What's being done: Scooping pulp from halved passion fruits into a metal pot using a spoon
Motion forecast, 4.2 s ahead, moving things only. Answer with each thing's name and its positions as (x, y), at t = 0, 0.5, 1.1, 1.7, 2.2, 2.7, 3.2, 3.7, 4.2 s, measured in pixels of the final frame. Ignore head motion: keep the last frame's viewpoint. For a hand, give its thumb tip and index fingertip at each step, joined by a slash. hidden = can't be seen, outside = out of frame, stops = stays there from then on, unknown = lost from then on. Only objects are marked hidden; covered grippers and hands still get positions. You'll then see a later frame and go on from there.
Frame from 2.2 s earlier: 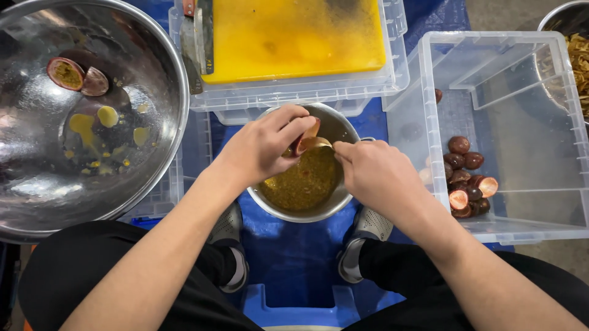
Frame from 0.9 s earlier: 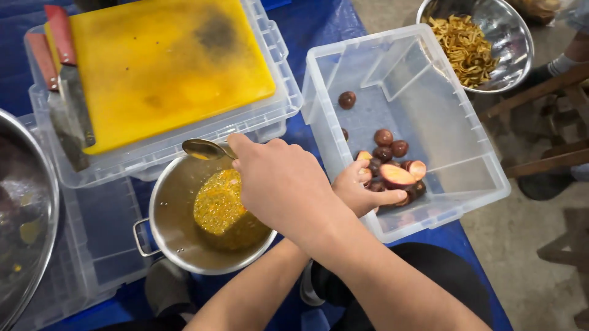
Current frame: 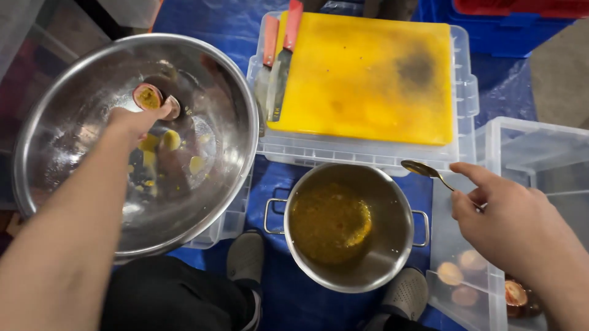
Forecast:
gold metal spoon: (436, 176) (403, 155) (394, 179) (400, 198) (389, 214) (395, 211) (383, 214) (385, 217) (399, 211)
purple passion fruit half: (171, 108) (175, 116) (335, 174) (382, 203) (379, 213) (379, 209) (376, 209) (377, 209) (380, 215)
left hand: (171, 105)/(133, 120) (182, 112)/(151, 119) (346, 198)/(316, 163) (389, 219)/(376, 184) (388, 230)/(376, 194) (388, 229)/(372, 193) (384, 221)/(370, 194) (386, 227)/(371, 194) (388, 237)/(374, 204)
right hand: (459, 197)/(452, 168) (425, 179)/(414, 172) (427, 220)/(402, 176) (438, 239)/(409, 199) (430, 253)/(394, 210) (439, 254)/(403, 211) (419, 262)/(390, 211) (421, 254)/(391, 215) (444, 253)/(410, 215)

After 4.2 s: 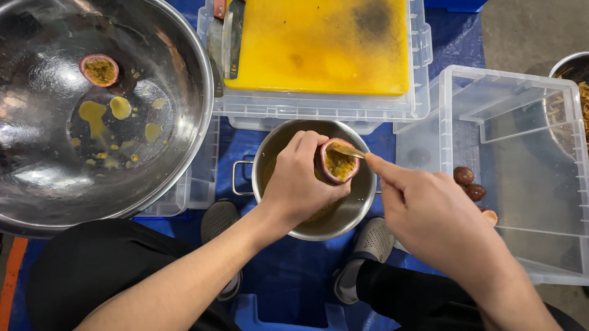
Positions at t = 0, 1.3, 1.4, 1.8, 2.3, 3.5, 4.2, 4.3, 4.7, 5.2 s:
gold metal spoon: (355, 153) (373, 160) (373, 166) (372, 177) (356, 167) (359, 162) (356, 159) (354, 159) (347, 162) (359, 154)
purple passion fruit half: (339, 161) (345, 169) (345, 169) (344, 173) (344, 168) (344, 162) (343, 160) (341, 160) (336, 159) (338, 157)
left hand: (348, 181)/(333, 151) (346, 198)/(346, 148) (346, 198)/(349, 151) (341, 203)/(355, 156) (347, 197)/(355, 151) (343, 193)/(356, 144) (342, 192)/(355, 144) (340, 190)/(352, 143) (334, 189)/(348, 144) (335, 186)/(346, 142)
right hand: (395, 184)/(366, 157) (406, 186)/(381, 161) (409, 191)/(385, 164) (408, 201)/(381, 176) (395, 190)/(366, 170) (394, 187)/(369, 163) (392, 187)/(365, 163) (388, 187)/(362, 162) (379, 181)/(353, 164) (391, 177)/(366, 159)

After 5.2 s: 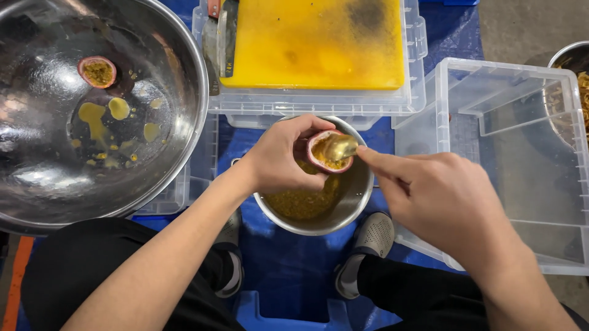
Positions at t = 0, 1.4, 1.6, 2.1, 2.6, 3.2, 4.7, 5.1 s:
gold metal spoon: (352, 148) (343, 160) (347, 157) (346, 165) (347, 161) (358, 145) (356, 157) (349, 160)
purple passion fruit half: (330, 152) (332, 155) (332, 156) (334, 165) (336, 162) (327, 144) (333, 157) (334, 157)
left hand: (328, 181)/(338, 137) (328, 184)/(341, 140) (327, 186)/(344, 141) (329, 194)/(345, 148) (329, 190)/(351, 143) (330, 176)/(333, 121) (325, 188)/(350, 139) (327, 189)/(350, 139)
right hand: (384, 170)/(359, 153) (375, 172)/(350, 163) (382, 174)/(354, 162) (383, 177)/(352, 168) (380, 177)/(355, 166) (392, 171)/(367, 148) (395, 179)/(369, 161) (387, 184)/(358, 165)

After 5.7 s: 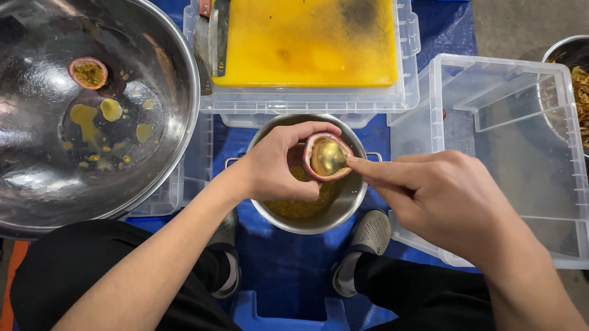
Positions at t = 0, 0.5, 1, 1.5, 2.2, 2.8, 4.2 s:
gold metal spoon: (341, 158) (347, 161) (341, 157) (344, 154) (340, 160) (338, 173) (357, 154)
purple passion fruit half: (327, 156) (328, 159) (327, 157) (323, 154) (326, 163) (322, 170) (333, 155)
left hand: (321, 190)/(344, 138) (319, 191)/(344, 140) (320, 191)/(343, 137) (313, 187)/(339, 137) (316, 194)/(343, 143) (311, 201)/(344, 153) (354, 185)/(328, 137)
right hand: (376, 181)/(353, 165) (381, 181)/(359, 166) (372, 177)/(348, 162) (372, 175)/(354, 162) (369, 179)/(350, 165) (374, 191)/(347, 177) (378, 173)/(361, 163)

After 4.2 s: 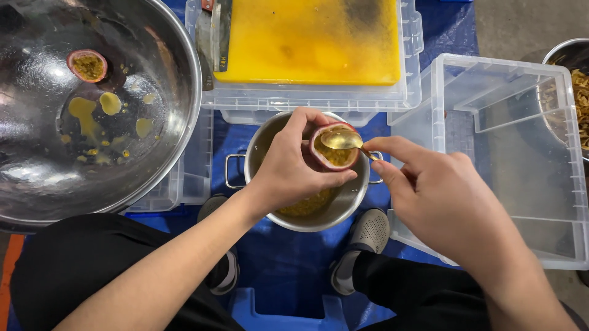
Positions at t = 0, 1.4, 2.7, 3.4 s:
gold metal spoon: (359, 146) (363, 137) (350, 163) (348, 162)
left hand: (355, 178)/(331, 129) (339, 170)/(337, 116) (343, 169)/(331, 119) (342, 170)/(331, 119)
right hand: (380, 165)/(363, 156) (392, 169)/(367, 149) (365, 173)/(359, 176) (363, 173)/(357, 177)

